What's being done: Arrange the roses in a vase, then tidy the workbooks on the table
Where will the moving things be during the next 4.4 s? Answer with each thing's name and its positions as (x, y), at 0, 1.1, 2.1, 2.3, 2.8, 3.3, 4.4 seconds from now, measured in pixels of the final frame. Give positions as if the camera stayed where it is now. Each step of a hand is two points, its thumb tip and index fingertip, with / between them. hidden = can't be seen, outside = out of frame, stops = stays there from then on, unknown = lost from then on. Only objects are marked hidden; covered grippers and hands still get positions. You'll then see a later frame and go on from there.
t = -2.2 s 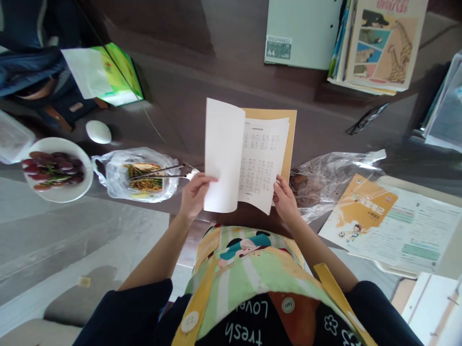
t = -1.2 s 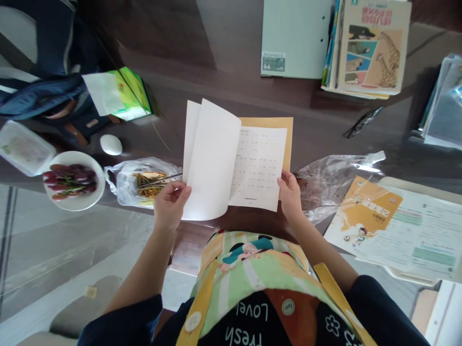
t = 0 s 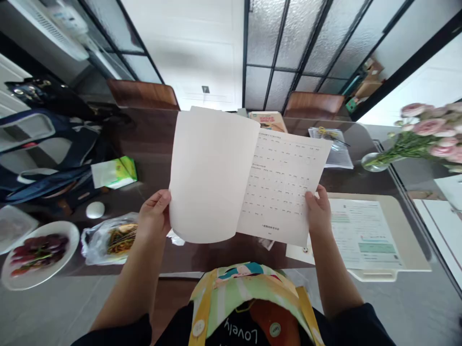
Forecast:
tan exercise book with white worksheet pages: (247, 181) (384, 188) (379, 202) (385, 210) (376, 225) (365, 225) (358, 224)
left hand: (170, 193)/(170, 197) (349, 205)/(334, 202) (377, 239)/(368, 236) (382, 249)/(374, 245) (341, 212)/(333, 214) (343, 219)/(340, 215) (362, 256)/(364, 242)
right hand: (308, 192)/(310, 187) (411, 212)/(406, 202) (389, 229)/(387, 217) (389, 239)/(392, 227) (429, 240)/(417, 234) (362, 235)/(358, 223) (399, 246)/(398, 247)

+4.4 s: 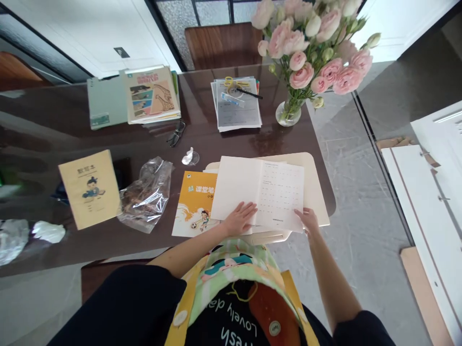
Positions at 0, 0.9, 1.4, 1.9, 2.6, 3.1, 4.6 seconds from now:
tan exercise book with white worksheet pages: (259, 193) (230, 161) (248, 187) (228, 191) hidden hidden hidden
open white and green textbook: hidden (264, 209) (284, 220) (332, 246) (255, 194) (250, 195) (255, 198)
orange and white workbook: (193, 204) (193, 204) (193, 204) (193, 204) (195, 204) (202, 188) (196, 184)
left hand: (251, 226)/(258, 211) (226, 190)/(225, 183) (257, 209)/(265, 189) (263, 206)/(273, 209) (196, 211)/(177, 206) (199, 201)/(200, 196) (71, 208)/(50, 207)
right hand: (296, 210)/(301, 209) (284, 203)/(289, 204) unknown

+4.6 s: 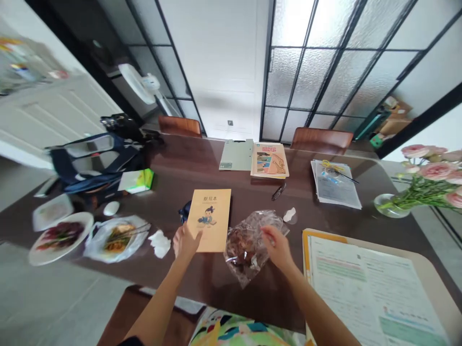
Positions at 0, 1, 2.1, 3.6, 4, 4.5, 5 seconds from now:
tan exercise book with cartoon cover: (209, 219) (267, 156) (273, 153) stops
navy pencil case: (185, 211) (185, 211) (185, 211) (223, 184) (274, 157) (274, 168) (272, 168)
clear plastic bag of brown food: (249, 247) (249, 247) (253, 240) (252, 216) stops
left hand: (199, 227)/(186, 219) (249, 161)/(249, 161) (236, 255)/(238, 225) (208, 178)/(212, 177) (261, 164)/(265, 162) (260, 184)/(264, 173) (152, 196)/(164, 189)
right hand: (263, 233)/(259, 228) (284, 156)/(285, 149) (261, 240)/(267, 225) (237, 186)/(236, 181) (289, 169)/(284, 167) (284, 182)/(280, 174) (234, 189)/(233, 187)

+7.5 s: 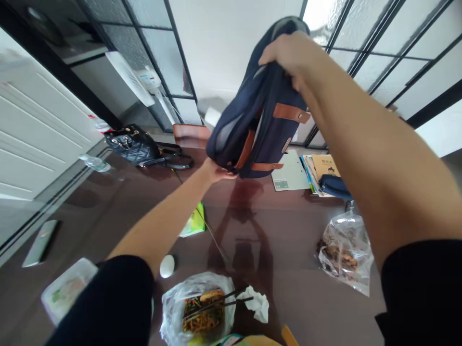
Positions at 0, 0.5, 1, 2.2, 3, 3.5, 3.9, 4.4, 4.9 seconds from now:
navy school backpack: (260, 111) (245, 167) (244, 175) (246, 179) stops
small white oval case: (167, 266) (167, 266) (167, 266) (167, 266) (86, 259) (72, 253) (68, 254) stops
black quilted handbag: (134, 145) (134, 145) (134, 145) (134, 145) (134, 145) (134, 145) (131, 146) (112, 182) (117, 195)
left hand: (220, 150)/(231, 154) (212, 179)/(229, 181) unknown

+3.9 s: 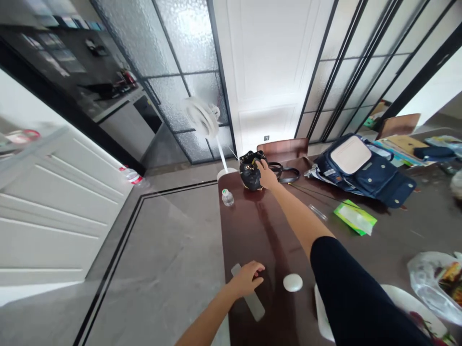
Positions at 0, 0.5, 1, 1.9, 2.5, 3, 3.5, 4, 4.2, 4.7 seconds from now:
black quilted handbag: (252, 170) (269, 204) (280, 214) hidden hidden hidden hidden hidden hidden hidden
left hand: (261, 278)/(265, 270) (247, 209)/(244, 205) (282, 209)/(278, 202) unknown
right hand: (263, 178)/(257, 164) (276, 219)/(274, 217) (300, 231)/(302, 229) unknown

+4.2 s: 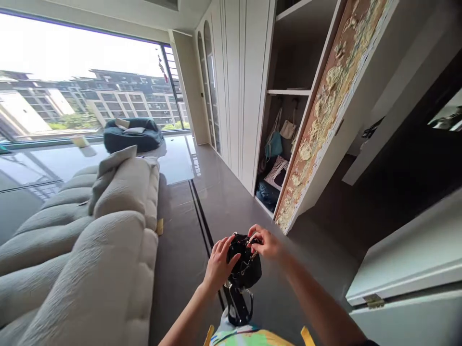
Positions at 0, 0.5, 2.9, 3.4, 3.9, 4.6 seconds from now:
black quilted handbag: (243, 261) (261, 158) hidden hidden hidden hidden
left hand: (238, 251)/(235, 237) (263, 146)/(263, 149) unknown
right hand: (251, 246)/(248, 238) (265, 151)/(266, 152) (246, 219)/(253, 226) outside unknown

